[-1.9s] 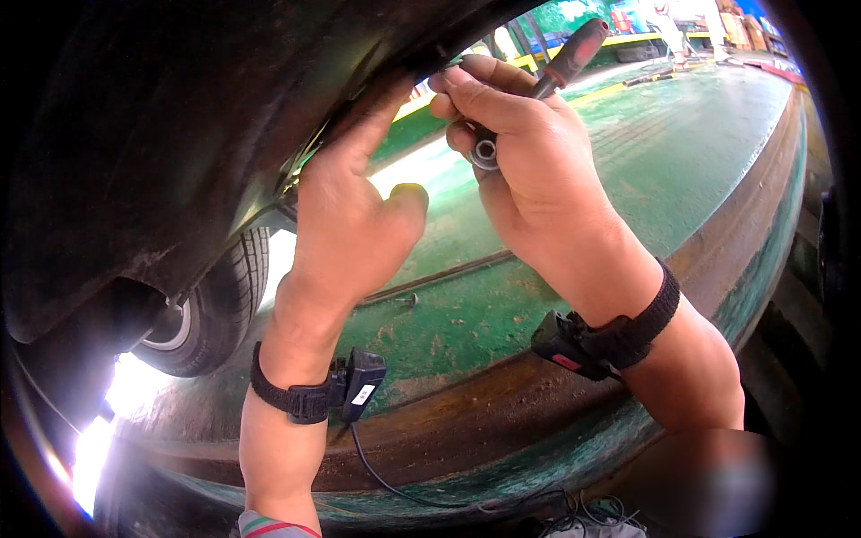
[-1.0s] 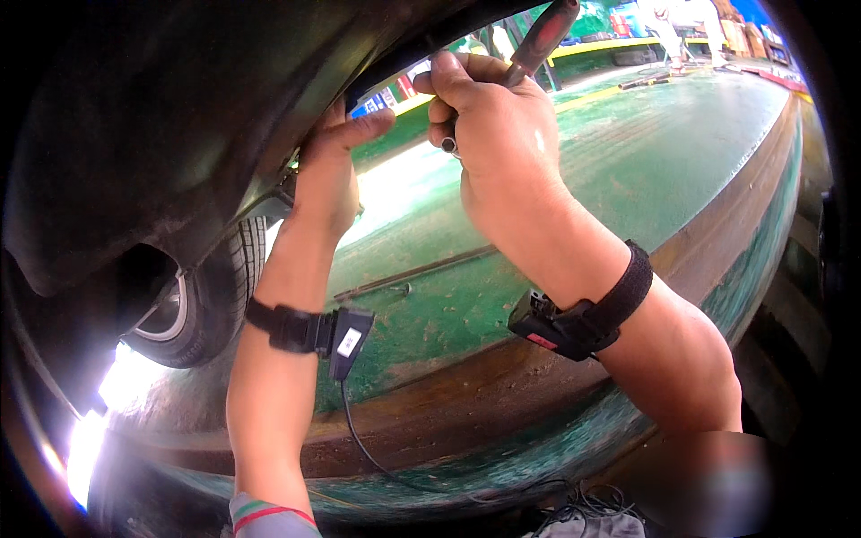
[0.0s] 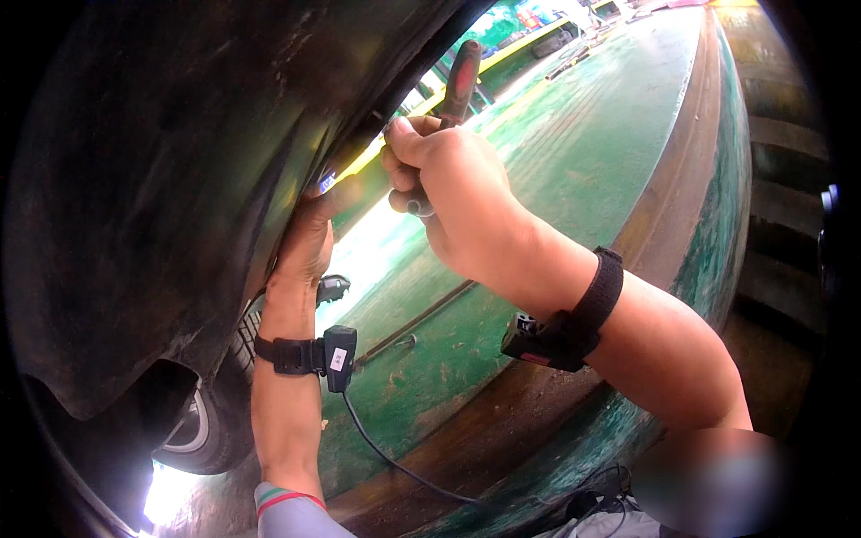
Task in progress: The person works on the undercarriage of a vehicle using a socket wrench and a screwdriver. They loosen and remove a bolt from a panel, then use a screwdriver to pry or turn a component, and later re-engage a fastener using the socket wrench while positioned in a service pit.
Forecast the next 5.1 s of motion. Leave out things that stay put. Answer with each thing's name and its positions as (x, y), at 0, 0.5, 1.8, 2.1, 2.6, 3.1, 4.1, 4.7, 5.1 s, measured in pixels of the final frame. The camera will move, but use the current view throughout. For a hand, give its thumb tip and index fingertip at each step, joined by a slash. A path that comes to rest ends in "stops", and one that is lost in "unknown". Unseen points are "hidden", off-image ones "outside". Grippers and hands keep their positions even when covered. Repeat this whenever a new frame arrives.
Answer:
ratchet socket wrench with red and black handle: (448, 121) (460, 127) (460, 119) (463, 127) (459, 125) (455, 113) (482, 128) (517, 106) (503, 122)
left hand: (356, 192)/(340, 142) (358, 173)/(333, 141) (358, 169)/(335, 134) (358, 173)/(333, 132) (363, 170)/(336, 132) (362, 174)/(333, 130) (363, 167)/(334, 124) (359, 174)/(332, 132) (358, 177)/(336, 137)
right hand: (396, 124)/(393, 147) (405, 128)/(404, 155) (407, 130)/(413, 155) (406, 138)/(412, 162) (402, 140)/(411, 159) (403, 128)/(409, 148) (422, 146)/(435, 166) (466, 147)/(468, 153) (449, 160)/(447, 179)

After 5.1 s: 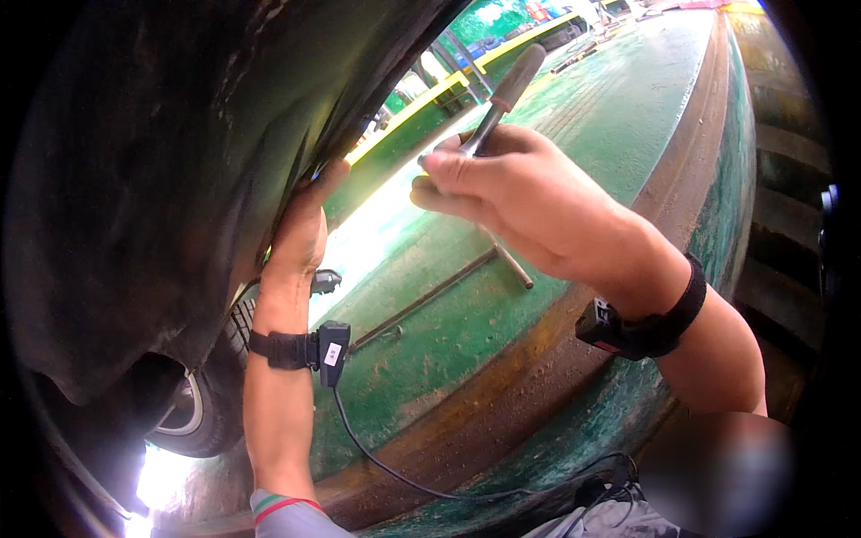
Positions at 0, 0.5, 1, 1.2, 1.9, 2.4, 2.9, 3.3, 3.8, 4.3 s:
ratchet socket wrench with red and black handle: (490, 120) (459, 96) (442, 120) (443, 115) (459, 97) (426, 126) (425, 134) (440, 103) (416, 133) (410, 134)
small panel bolt: (381, 113) (372, 119) (377, 126) (375, 120) (376, 118) (370, 124) stops
right hand: (432, 159)/(431, 177) (400, 146)/(413, 144) (393, 171)/(412, 118) (397, 169)/(423, 125) (415, 116)/(411, 144) (430, 102)/(400, 139) (422, 109)/(393, 140) (427, 101)/(406, 131) (409, 110)/(388, 141) (407, 121)/(388, 144)

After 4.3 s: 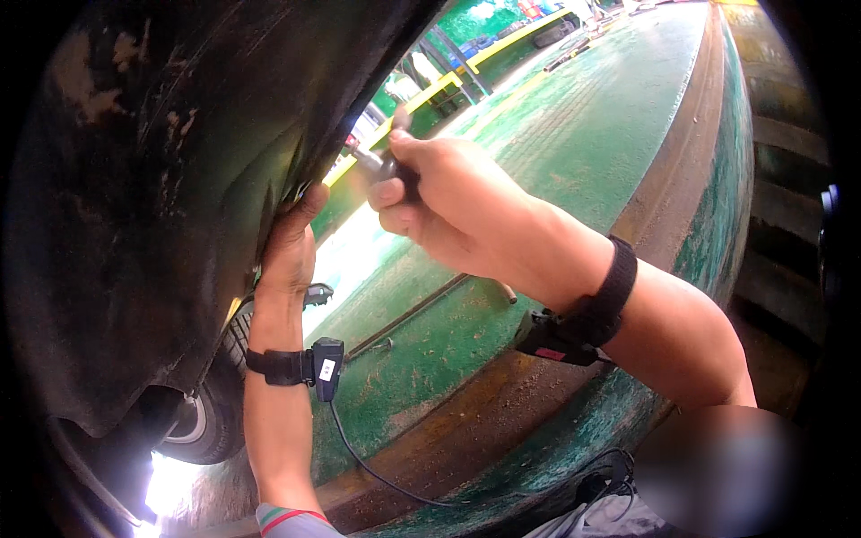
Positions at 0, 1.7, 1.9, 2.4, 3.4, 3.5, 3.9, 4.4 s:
ratchet socket wrench with red and black handle: (390, 156) (405, 133) (402, 150) (411, 130) (380, 158) (392, 155) (415, 119) (418, 108)
small panel bolt: (347, 145) (347, 151) (358, 148) (352, 150) (332, 155) (341, 153) (348, 145) (344, 147)
right hand: (387, 143)/(368, 169) (401, 139)/(380, 156) (392, 121)/(378, 155) (377, 175)/(386, 166) (393, 131)/(372, 157) (393, 136)/(374, 165) (374, 153)/(380, 153) (402, 121)/(378, 157)

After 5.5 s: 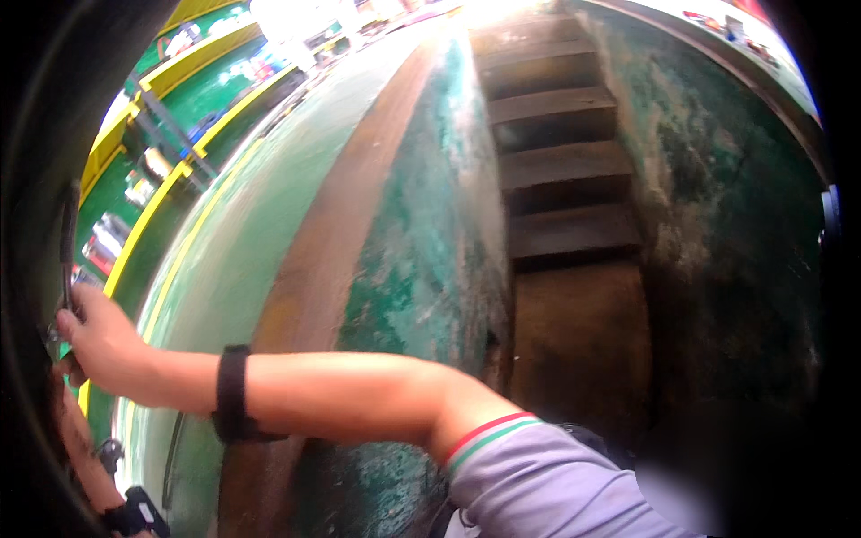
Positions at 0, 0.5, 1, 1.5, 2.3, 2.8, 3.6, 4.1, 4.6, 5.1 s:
ratchet socket wrench with red and black handle: (69, 269) (77, 276) (72, 306) (78, 324) (76, 282) (73, 325) (73, 284) (75, 276) (73, 319) (74, 312)
left hand: (58, 364)/(58, 349) (52, 366)/(40, 332) (56, 371)/(36, 325) (61, 367)/(40, 328) (57, 369)/(38, 329) (57, 372)/(37, 331) (56, 369)/(39, 323) stops
right hand: (65, 314)/(64, 326) (49, 315)/(54, 322) (68, 293)/(65, 328) (76, 302)/(72, 328) (73, 306)/(72, 326) (71, 303)/(70, 336) (55, 319)/(62, 326) (65, 306)/(75, 342) (72, 293)/(66, 321) (72, 308)/(70, 323)

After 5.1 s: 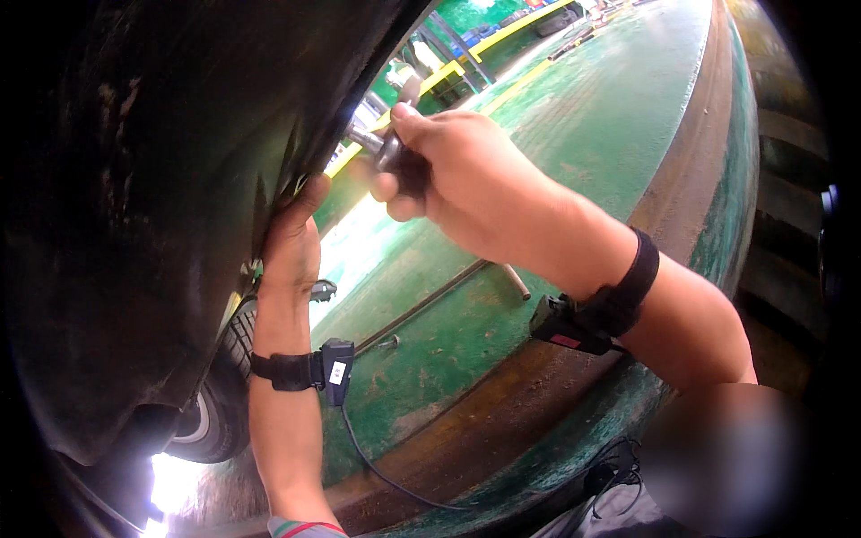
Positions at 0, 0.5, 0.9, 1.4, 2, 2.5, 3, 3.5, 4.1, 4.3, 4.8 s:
ratchet socket wrench with red and black handle: (396, 133) (425, 92) (416, 104) (389, 144) (425, 90) (370, 181) (389, 133) (412, 102) (417, 87) (388, 134) (415, 112)
right hand: (397, 128)/(379, 143) (400, 109)/(386, 125) (408, 104)/(389, 128) (392, 124)/(376, 149) (395, 125)/(385, 137) (388, 186)/(381, 157) (388, 116)/(371, 139) (396, 101)/(380, 135) (387, 101)/(378, 144) (378, 116)/(370, 142) (357, 136)/(370, 144)

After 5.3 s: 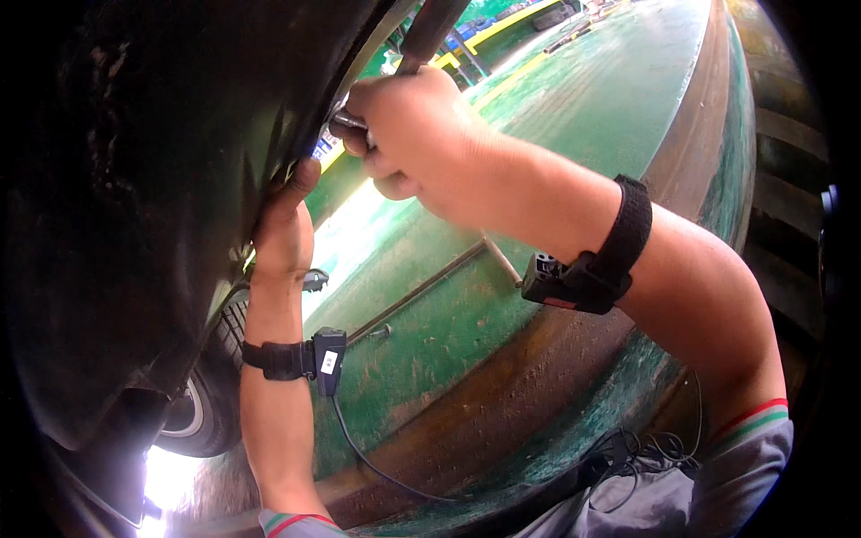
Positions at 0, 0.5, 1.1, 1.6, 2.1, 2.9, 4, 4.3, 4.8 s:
ratchet socket wrench with red and black handle: (405, 70) (400, 79) (510, 121) (761, 335) (741, 363) (735, 355) (711, 415) (706, 415) (717, 425)
black plastic fender liner flap: (315, 280) (315, 280) (315, 280) (315, 280) (278, 274) (278, 344) (266, 341) (267, 351) (294, 292)
left hand: (311, 167)/(289, 123) (306, 161)/(294, 127) (340, 266)/(315, 238) (276, 310)/(264, 313) (274, 264)/(274, 277) (285, 338)/(282, 351) (273, 370)/(275, 319) (272, 383)/(269, 323) (295, 348)/(267, 327)
right hand: (358, 103)/(353, 140) (359, 119)/(356, 137) (428, 158)/(421, 186) (751, 312)/(738, 322) (729, 346)/(722, 357) (719, 339)/(709, 346) (705, 394)/(698, 412) (702, 396)/(690, 406) (702, 404)/(691, 409)

